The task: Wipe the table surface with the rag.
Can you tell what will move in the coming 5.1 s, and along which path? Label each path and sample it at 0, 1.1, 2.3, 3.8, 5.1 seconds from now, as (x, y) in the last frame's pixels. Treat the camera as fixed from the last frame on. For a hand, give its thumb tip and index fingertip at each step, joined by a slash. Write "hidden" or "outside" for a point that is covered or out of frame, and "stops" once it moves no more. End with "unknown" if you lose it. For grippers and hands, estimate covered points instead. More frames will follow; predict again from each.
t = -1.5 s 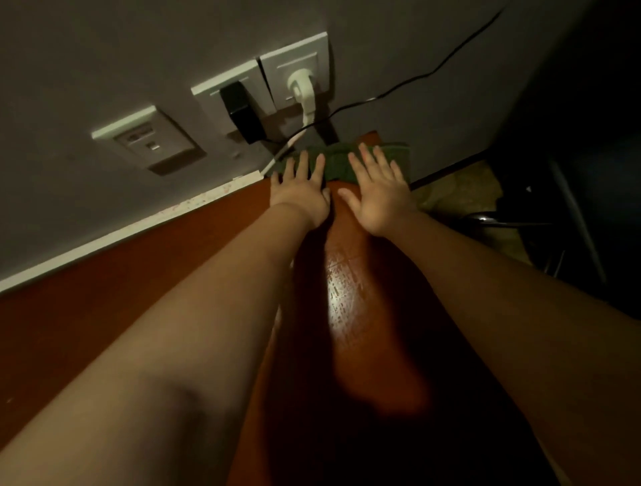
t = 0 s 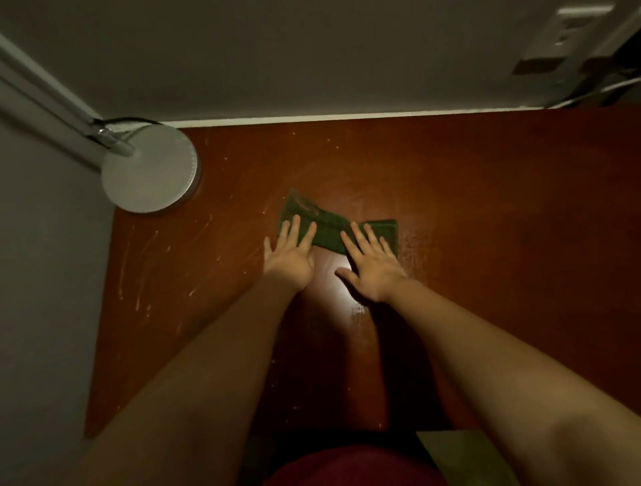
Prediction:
green rag: (335, 230) (382, 403) (325, 416) (244, 426) (261, 396)
left hand: (313, 250)/(313, 221) (359, 433)/(357, 391) (299, 454)/(296, 411) outside/(217, 431) (244, 436)/(244, 384)
right hand: (335, 267)/(344, 229) (387, 451)/(396, 402) (328, 467)/(338, 414) (240, 469)/(260, 419) (243, 453)/(274, 398)

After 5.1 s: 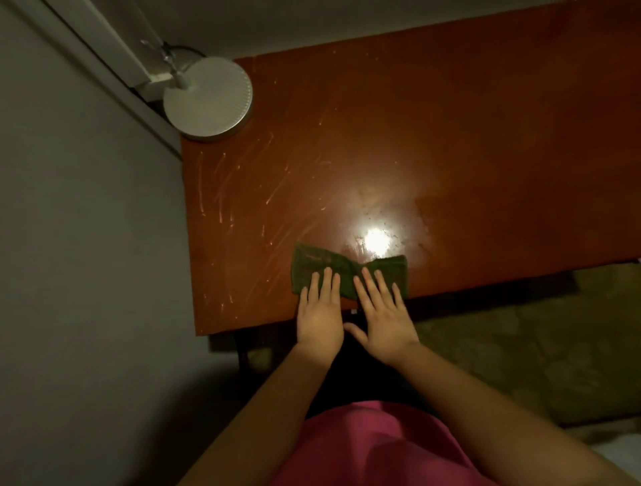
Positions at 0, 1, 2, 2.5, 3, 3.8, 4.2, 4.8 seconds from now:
green rag: (349, 276) (376, 212) (364, 204) (337, 104) (336, 41) (344, 100) (358, 41) (270, 56)
left hand: (339, 312)/(332, 267) (360, 244)/(362, 214) (360, 235)/(347, 212) (330, 124)/(321, 102) (328, 59)/(321, 39) (341, 123)/(335, 115) (347, 57)/(346, 36) (257, 87)/(252, 52)
right hand: (344, 321)/(359, 278) (382, 244)/(383, 208) (368, 228)/(364, 206) (334, 122)/(338, 100) (329, 58)/(335, 36) (342, 119)/(350, 93) (353, 53)/(364, 34) (258, 60)/(266, 55)

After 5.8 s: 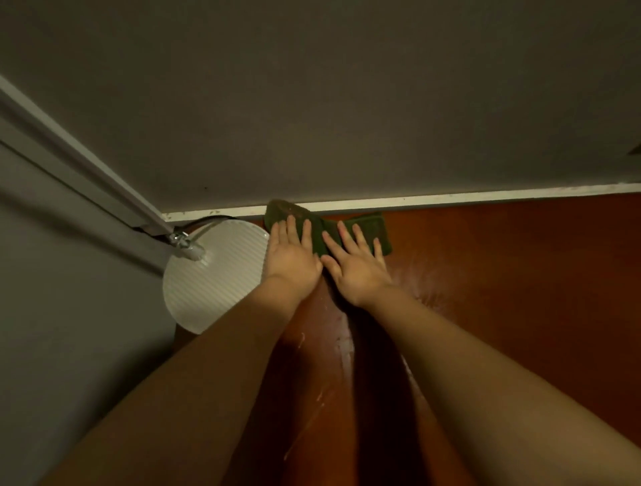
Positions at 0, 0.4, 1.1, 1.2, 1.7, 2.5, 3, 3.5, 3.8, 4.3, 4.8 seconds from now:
green rag: (327, 233) (342, 269) outside outside outside outside outside outside outside (274, 422) (323, 288)
left hand: (316, 248)/(303, 216) (334, 298)/(318, 261) outside outside outside outside outside outside outside (274, 469)/(253, 409) (318, 334)/(306, 292)
right hand: (324, 254)/(325, 229) (344, 292)/(346, 261) outside outside outside outside outside outside outside (275, 469)/(283, 401) (320, 302)/(316, 270)

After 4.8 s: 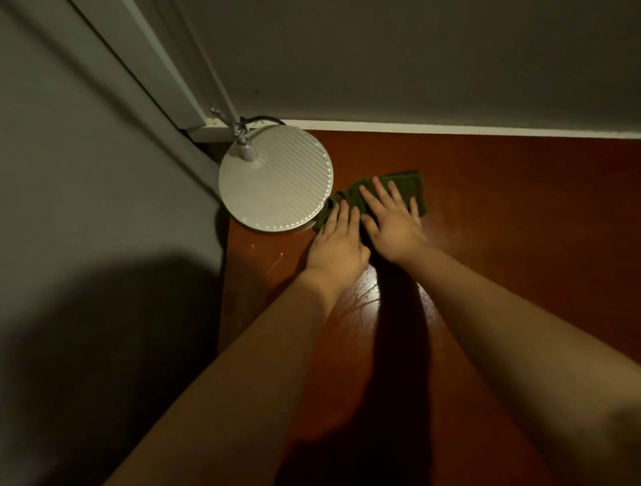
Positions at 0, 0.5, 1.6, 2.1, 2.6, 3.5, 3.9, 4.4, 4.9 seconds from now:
green rag: (369, 200) (299, 253) (270, 295) (263, 293) (315, 275) (269, 394) (408, 473) (336, 462) (321, 439)
left hand: (360, 241)/(351, 203) (290, 301)/(284, 279) (245, 331)/(252, 296) (240, 310)/(251, 271) (296, 287)/(307, 252) (242, 423)/(241, 397) outside/(379, 454) (319, 475)/(293, 436) (313, 459)/(282, 420)
right hand: (364, 213)/(362, 185) (294, 274)/(291, 239) (265, 319)/(269, 286) (256, 330)/(260, 293) (298, 314)/(306, 282) (252, 434)/(266, 384) outside/(419, 467) outside/(340, 456) outside/(334, 439)

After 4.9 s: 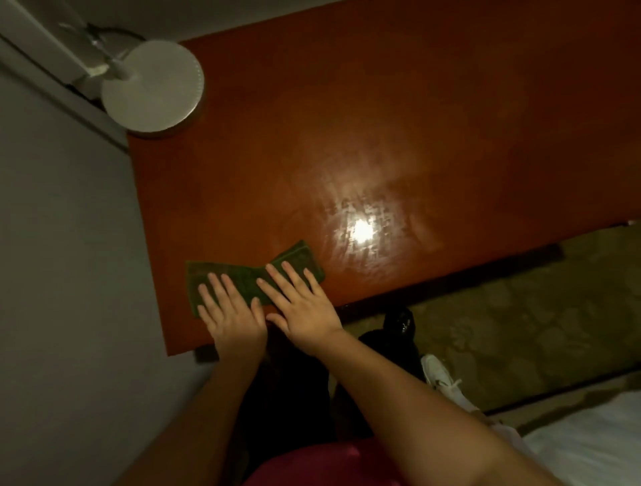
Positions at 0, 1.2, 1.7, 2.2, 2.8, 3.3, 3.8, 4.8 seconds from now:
green rag: (254, 283) (444, 250) (225, 321) (210, 329) (342, 286) (468, 193) (499, 88) (629, 1)
left hand: (253, 299)/(223, 284) (441, 273)/(415, 245) (220, 350)/(200, 317) (200, 349)/(171, 328) (348, 310)/(317, 288) (468, 212)/(437, 182) (497, 105)/(479, 72) outside
right hand: (269, 313)/(262, 277) (442, 283)/(455, 248) (227, 365)/(230, 323) (215, 372)/(205, 334) (355, 315)/(349, 279) (478, 215)/(470, 186) (501, 113)/(501, 87) (638, 27)/(634, 3)

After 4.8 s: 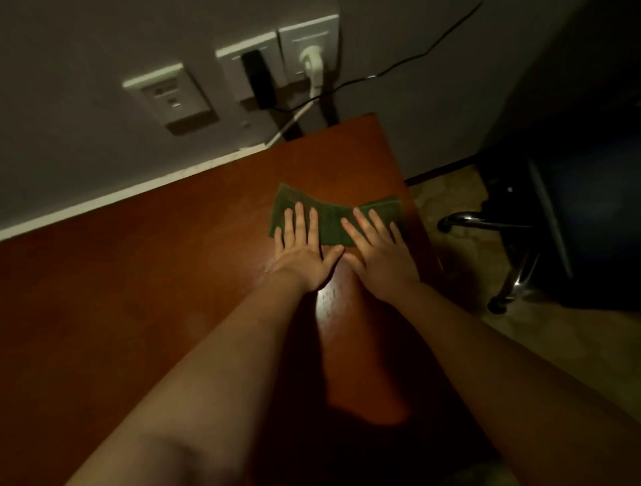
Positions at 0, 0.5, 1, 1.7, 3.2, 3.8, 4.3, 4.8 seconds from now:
green rag: (335, 220) (360, 192) (359, 165) (362, 378) (72, 234) outside outside outside
left hand: (343, 243)/(313, 208) (360, 212)/(344, 182) (371, 188)/(351, 160) (353, 407)/(342, 356) (72, 259)/(55, 232) outside outside outside
right hand: (346, 252)/(346, 218) (360, 225)/(365, 188) (367, 191)/(366, 155) (350, 419)/(374, 368) (78, 264)/(76, 224) outside outside outside

